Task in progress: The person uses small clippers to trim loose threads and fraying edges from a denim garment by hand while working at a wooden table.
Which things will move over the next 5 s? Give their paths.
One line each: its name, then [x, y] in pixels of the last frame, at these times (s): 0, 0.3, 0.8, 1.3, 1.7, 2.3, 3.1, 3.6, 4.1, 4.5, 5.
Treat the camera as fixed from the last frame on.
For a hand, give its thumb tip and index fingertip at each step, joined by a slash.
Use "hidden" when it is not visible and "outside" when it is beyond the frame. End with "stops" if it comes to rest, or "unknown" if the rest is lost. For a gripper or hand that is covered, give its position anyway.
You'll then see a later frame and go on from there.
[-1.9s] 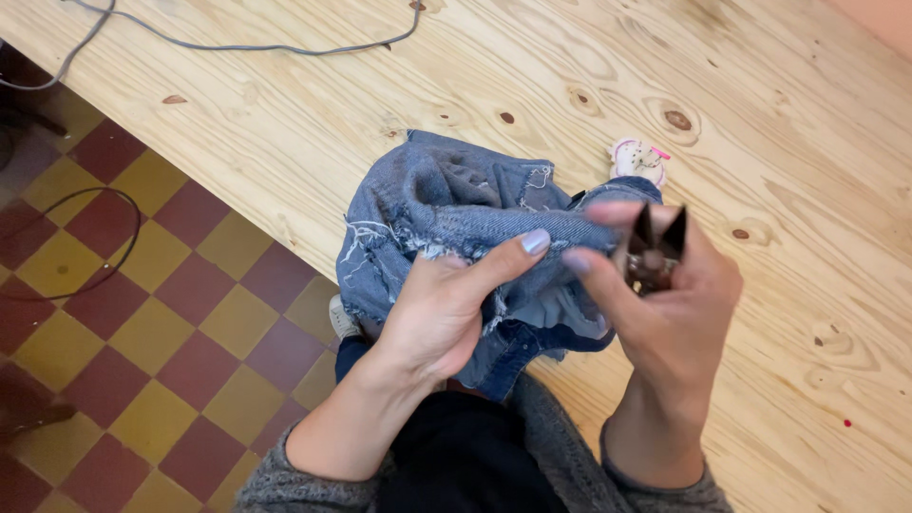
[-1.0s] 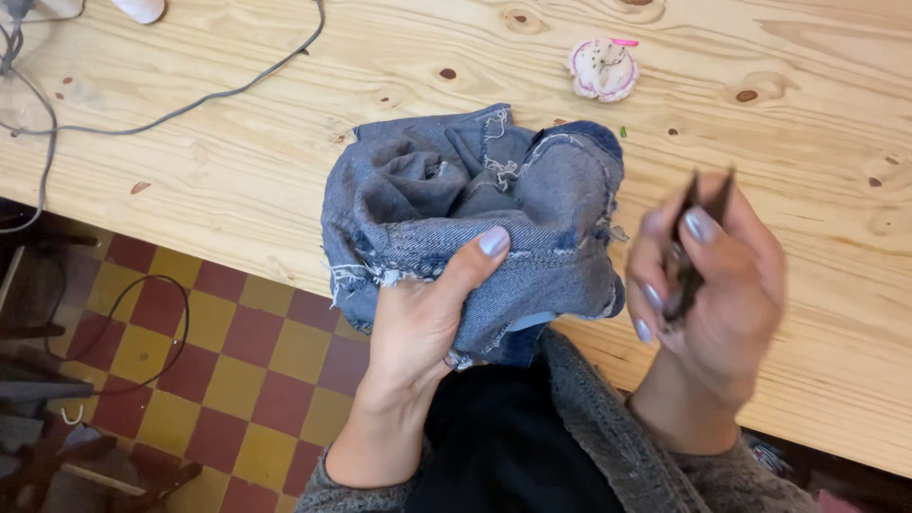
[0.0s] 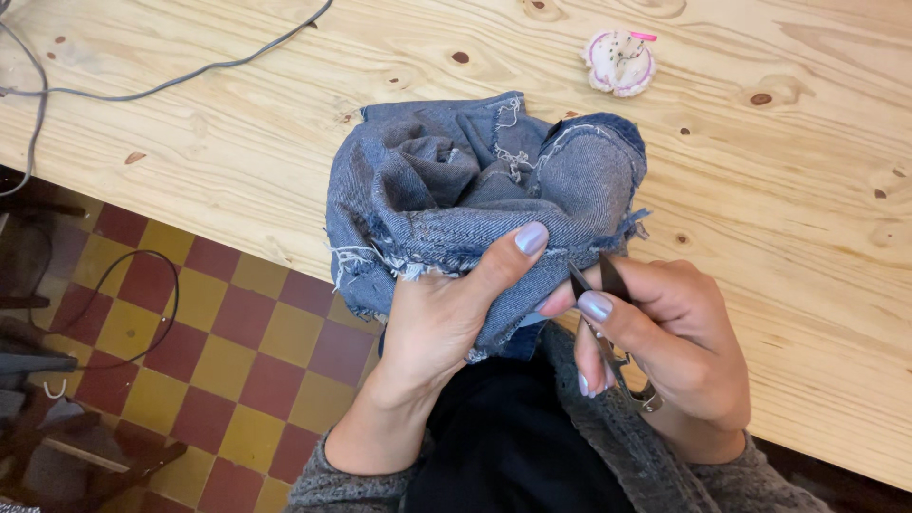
blue denim garment: [482, 221] [475, 220] [471, 222] [474, 226] [473, 225] [465, 225] [462, 227] [450, 231] [436, 226] stops
metal thread clippers: [616, 331] [600, 316] [605, 327] [602, 331] [595, 329] [581, 285] [608, 280] [625, 312] [628, 291] [579, 348] [578, 350]
left hand: [531, 231]/[533, 234] [545, 229]/[546, 279] [532, 228]/[543, 219] [533, 237]/[541, 227] [532, 241]/[542, 247] [540, 237]/[531, 298] [546, 238]/[551, 227] [469, 199]/[553, 207] [502, 236]/[410, 295] [506, 256]/[417, 303] [519, 267]/[482, 303]
right hand: [591, 299]/[548, 311] [584, 291]/[551, 302] [598, 288]/[561, 312] [594, 289]/[552, 315] [587, 288]/[549, 314] [568, 282]/[555, 307] [651, 262]/[565, 292] [662, 254]/[571, 317] [625, 254]/[592, 257] [556, 294]/[530, 362] [551, 292]/[532, 366]

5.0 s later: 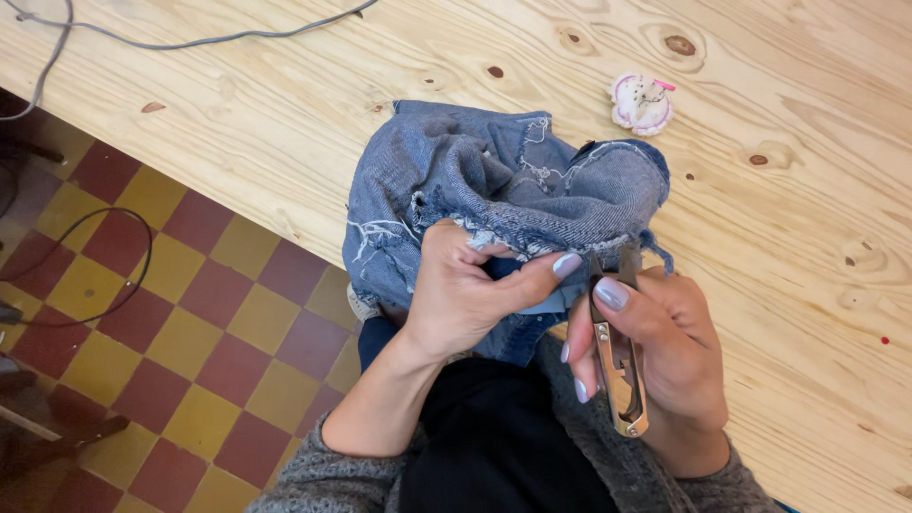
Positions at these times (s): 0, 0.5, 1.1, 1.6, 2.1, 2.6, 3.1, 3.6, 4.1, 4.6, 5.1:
blue denim garment: [499, 217] [494, 214] [494, 216] [490, 218] [488, 216] [491, 208] [494, 209] [507, 212] [504, 220] [501, 222] [480, 242]
metal thread clippers: [618, 342] [620, 340] [627, 342] [592, 307] [717, 285] [650, 274] [656, 246] [678, 263] [675, 288] [638, 350] [665, 275]
left hand: [571, 259]/[529, 289] [569, 253]/[505, 298] [573, 255]/[499, 301] [576, 262]/[534, 325] [563, 244]/[479, 292] [538, 213]/[489, 277] [565, 229]/[537, 275] [567, 230]/[549, 259] [541, 269]/[505, 299] [564, 286]/[485, 310] [553, 332]/[571, 301]
right hand: [603, 284]/[567, 355] [604, 281]/[572, 353] [607, 281]/[586, 357] [592, 280]/[562, 327] [747, 234]/[665, 273] [601, 220]/[611, 227] [582, 236]/[604, 233] [595, 282]/[620, 280] [590, 291]/[605, 304] [601, 294]/[594, 264] [590, 326]/[610, 264]

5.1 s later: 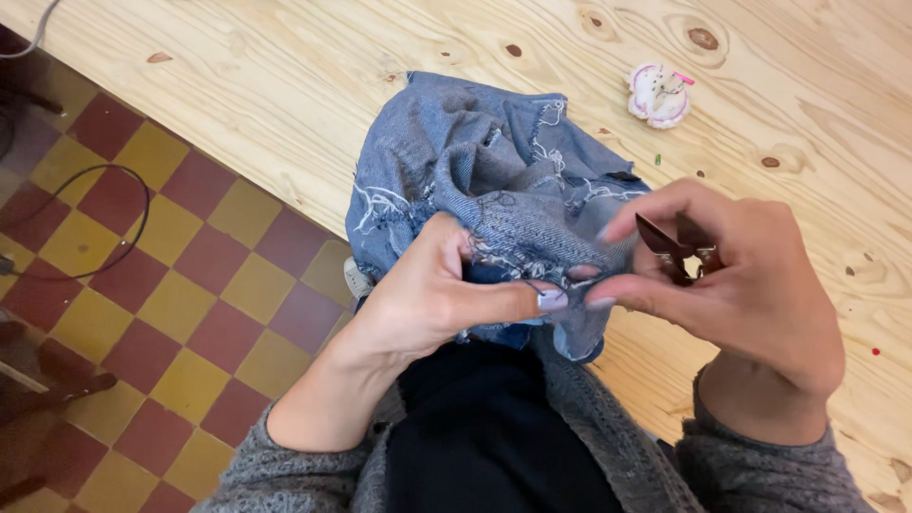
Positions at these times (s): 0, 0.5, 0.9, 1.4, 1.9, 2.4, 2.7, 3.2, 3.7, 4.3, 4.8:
blue denim garment: [496, 204] [495, 201] [481, 197] [473, 199] [478, 197] [484, 198] [486, 197] [487, 197] [486, 197] [497, 197] [495, 199]
metal thread clippers: [681, 252] [661, 267] [668, 253] [666, 249] [668, 252] [624, 261] [631, 260] [627, 259] [629, 262] hidden hidden
left hand: [565, 299]/[584, 271] [569, 246]/[466, 280] [584, 272]/[560, 279] [584, 272]/[485, 281] [589, 274]/[487, 281] [589, 263]/[478, 285] [593, 271]/[481, 282] [595, 272]/[482, 285] [587, 269]/[502, 296] [595, 279]/[555, 301] [590, 277]/[506, 295]
right hand: [599, 300]/[626, 238] [647, 285]/[623, 250] [666, 276]/[649, 242] [648, 253]/[640, 246] [635, 263]/[639, 272] [618, 229]/[639, 286] [650, 239]/[635, 295] [643, 246]/[669, 293] [646, 236]/[647, 294] [611, 247]/[619, 294] [604, 245]/[623, 288]

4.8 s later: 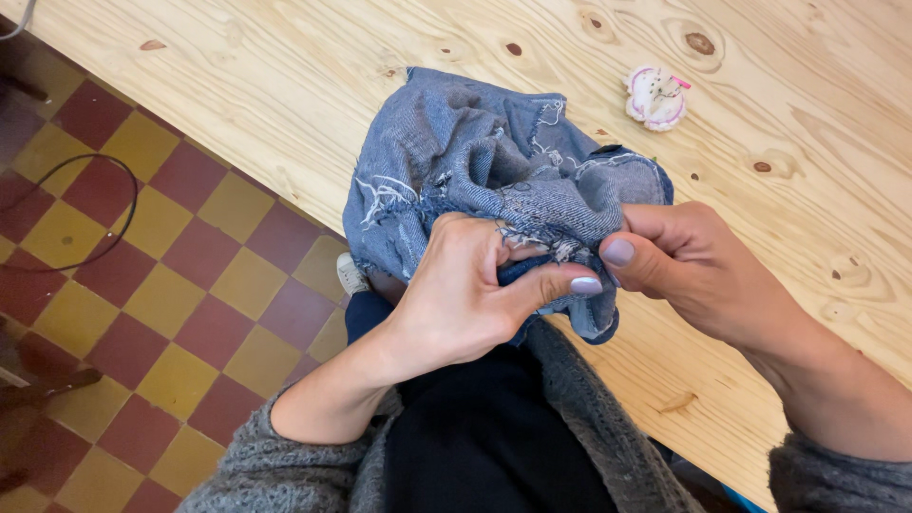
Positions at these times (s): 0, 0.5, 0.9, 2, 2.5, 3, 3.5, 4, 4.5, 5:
metal thread clippers: hidden hidden hidden [708, 271] [700, 260] [684, 254] [641, 240] [603, 227] [599, 224] [603, 230]
left hand: [596, 274]/[512, 291] [602, 284]/[580, 281] [598, 283]/[582, 277] [592, 289]/[581, 291] [598, 280]/[587, 285] [594, 289]/[573, 296] [596, 288]/[588, 286] [597, 261]/[610, 244] [598, 266]/[604, 253] [587, 268]/[573, 268]
right hand: [608, 243]/[625, 286] [621, 255]/[629, 298] [610, 248]/[615, 290] [630, 271]/[660, 305] [627, 258]/[650, 296] [618, 253]/[675, 283] [620, 250]/[675, 285] [622, 207]/[636, 265] [603, 214]/[638, 267] [624, 221]/[643, 272]

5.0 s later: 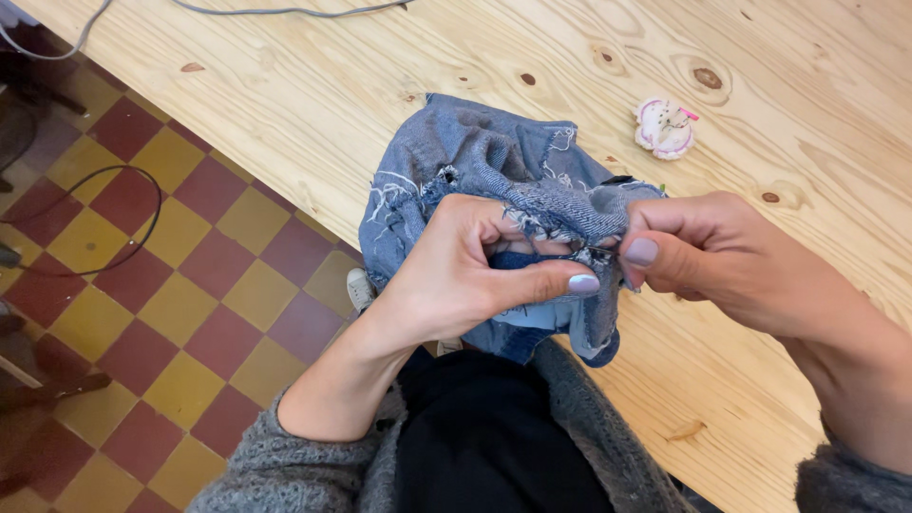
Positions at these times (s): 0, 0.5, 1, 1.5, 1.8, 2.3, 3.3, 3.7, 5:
blue denim garment: [507, 207] [508, 207] [505, 208] [513, 221] [513, 217] [516, 212] [500, 215] [519, 225] [510, 210]
metal thread clippers: [610, 249] [606, 241] [601, 233] [591, 316] [640, 247] [661, 259] [670, 259] [637, 269] [648, 202]
left hand: [593, 281]/[580, 282] [594, 276]/[583, 277] [597, 271]/[591, 268] [533, 197]/[484, 258] [577, 259]/[473, 273] [592, 279]/[488, 280] [587, 282]/[602, 214] [540, 247]/[560, 202] [557, 200]/[543, 234]
right hand: [629, 241]/[647, 290] [612, 231]/[649, 284] [625, 214]/[629, 279] [558, 286]/[564, 263] [639, 280]/[622, 243] [640, 272]/[648, 284] [659, 298]/[628, 259] [594, 262]/[593, 245] [581, 191]/[597, 166]

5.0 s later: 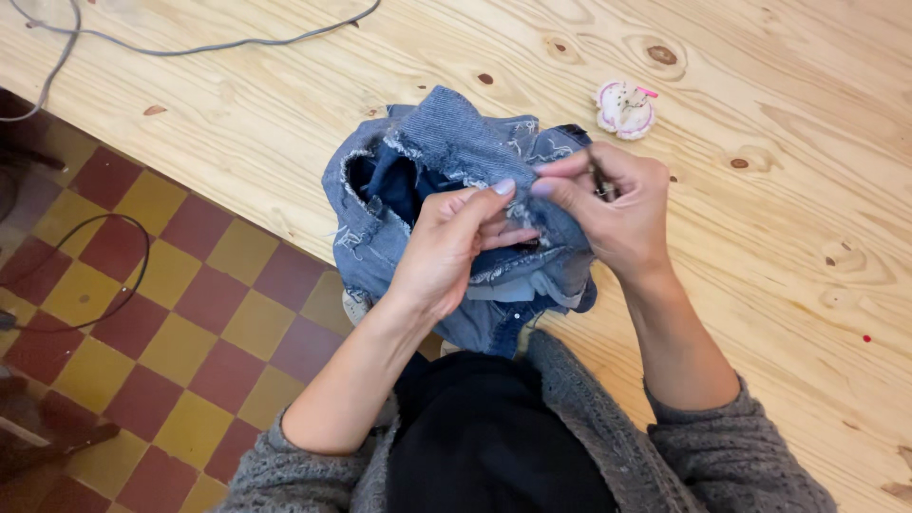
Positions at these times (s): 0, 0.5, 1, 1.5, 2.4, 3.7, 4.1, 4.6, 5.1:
blue denim garment: [467, 207] [471, 200] [486, 198] [486, 202] [477, 213] [483, 220] [470, 217] [476, 198] [518, 192]
metal thread clippers: [600, 182] [721, 203] [531, 317] [525, 362] [575, 201] [578, 154] [587, 167] [574, 166] [700, 268]
left hand: [511, 192]/[502, 226] [510, 182]/[501, 215] [499, 160]/[510, 186] [497, 145]/[502, 178] [544, 226]/[545, 197] [470, 106]/[467, 131] outside [574, 220]/[517, 207] [579, 223]/[517, 241]
right hand: [534, 180]/[547, 154] [674, 173]/[680, 156] [503, 282]/[500, 285] [496, 325]/[497, 319] [553, 187]/[545, 187] [531, 198]/[551, 180] [534, 209]/[550, 181] [527, 177]/[539, 157] [613, 231]/[664, 206]

